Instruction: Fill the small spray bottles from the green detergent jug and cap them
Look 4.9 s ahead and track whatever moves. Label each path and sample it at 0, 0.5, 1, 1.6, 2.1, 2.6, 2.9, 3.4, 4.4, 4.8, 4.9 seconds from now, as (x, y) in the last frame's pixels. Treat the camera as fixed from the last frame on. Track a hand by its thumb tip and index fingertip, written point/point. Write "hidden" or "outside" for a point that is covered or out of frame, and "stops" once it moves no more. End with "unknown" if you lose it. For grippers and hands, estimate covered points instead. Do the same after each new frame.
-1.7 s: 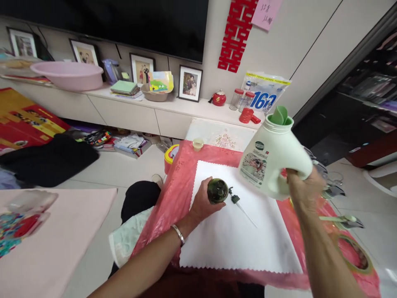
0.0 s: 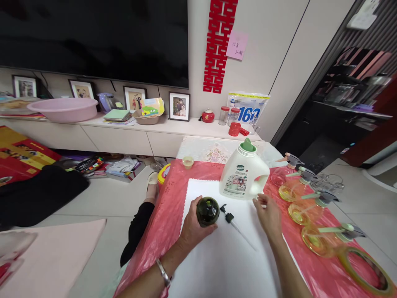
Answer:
dark green pump cap with tube: (230, 218) (233, 215) (246, 193) (214, 200) (212, 204) (213, 205) (212, 205) (213, 204) (213, 206) (210, 205) (210, 203)
left hand: (215, 225)/(201, 198) (217, 226)/(202, 198) (220, 232)/(206, 198) (219, 232)/(206, 199) (218, 229)/(206, 199) (217, 229)/(205, 199) (218, 227)/(205, 199) (219, 231)/(205, 199) (219, 230)/(205, 199) (216, 226)/(204, 199) (216, 225)/(204, 199)
right hand: (255, 199)/(258, 195) (230, 218)/(230, 213) (244, 199)/(246, 186) (212, 205)/(211, 193) (210, 209)/(209, 201) (212, 208)/(210, 202) (211, 210)/(210, 201) (210, 209)/(215, 190) (208, 209)/(211, 201) stops

